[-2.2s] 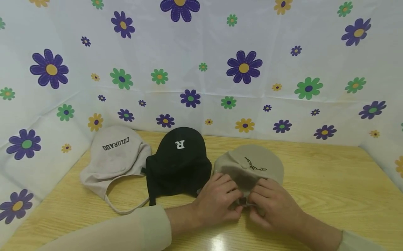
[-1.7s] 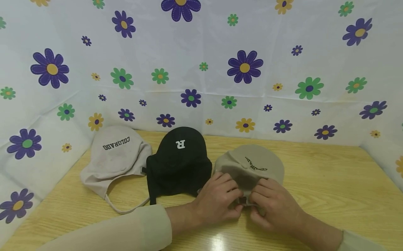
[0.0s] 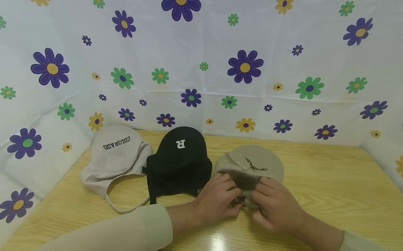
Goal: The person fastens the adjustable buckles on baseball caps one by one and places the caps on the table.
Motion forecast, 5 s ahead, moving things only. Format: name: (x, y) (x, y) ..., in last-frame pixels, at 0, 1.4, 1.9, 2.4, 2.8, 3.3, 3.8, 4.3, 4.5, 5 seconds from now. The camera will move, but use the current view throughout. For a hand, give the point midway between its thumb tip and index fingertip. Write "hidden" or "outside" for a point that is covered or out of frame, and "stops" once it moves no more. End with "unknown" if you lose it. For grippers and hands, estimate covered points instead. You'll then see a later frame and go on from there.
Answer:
right hand: (248, 201) (239, 194) (241, 194) (242, 192) (239, 194) (234, 195) (235, 198) (236, 198) (239, 196) (237, 193)

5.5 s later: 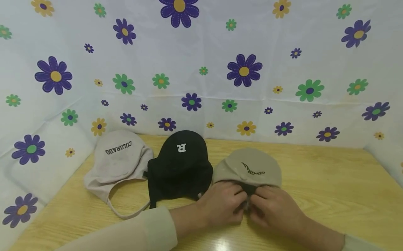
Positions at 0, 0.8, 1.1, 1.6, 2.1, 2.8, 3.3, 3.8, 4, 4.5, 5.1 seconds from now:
khaki baseball cap: (247, 173) (245, 172) (246, 172) (246, 171) (246, 170) (247, 168) (261, 168) (274, 170) (283, 168) (312, 168) (347, 168)
left hand: (233, 199) (234, 197) (234, 198) (237, 195) (237, 190) (238, 189) (238, 191) (216, 191) (201, 180) (169, 173) (146, 187)
right hand: (243, 202) (236, 195) (237, 196) (241, 195) (241, 191) (243, 188) (259, 188) (273, 187) (282, 187) (310, 187) (342, 186)

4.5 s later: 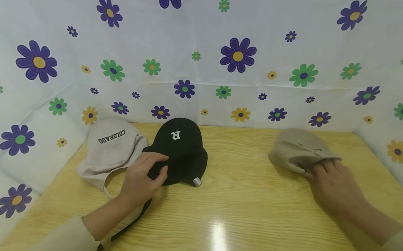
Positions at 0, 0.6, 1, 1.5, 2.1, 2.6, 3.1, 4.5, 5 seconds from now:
khaki baseball cap: (302, 152) (335, 152) (340, 152) (344, 157) stops
black baseball cap with white R: (176, 153) (176, 153) (176, 153) (175, 153) (178, 153) (181, 153) (182, 153) (200, 154) (209, 154)
left hand: (163, 161) (141, 175) (143, 178) (149, 177) (161, 181) (163, 179) (166, 170) (187, 173) unknown
right hand: (300, 170) (330, 169) (331, 170) (293, 174) (260, 175) (250, 178) (252, 178) (234, 176) (227, 178)

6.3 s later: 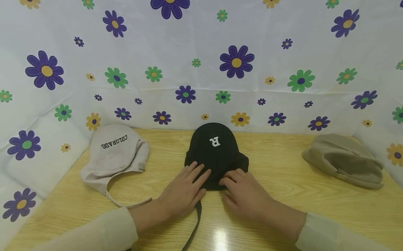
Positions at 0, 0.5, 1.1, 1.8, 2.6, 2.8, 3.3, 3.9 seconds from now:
left hand: (201, 176) (195, 181) (195, 220) (201, 218) (206, 220) (208, 218) (211, 214) (207, 214)
right hand: (215, 185) (230, 183) (232, 186) (228, 185) (231, 186) (232, 185) (233, 184) (236, 181)

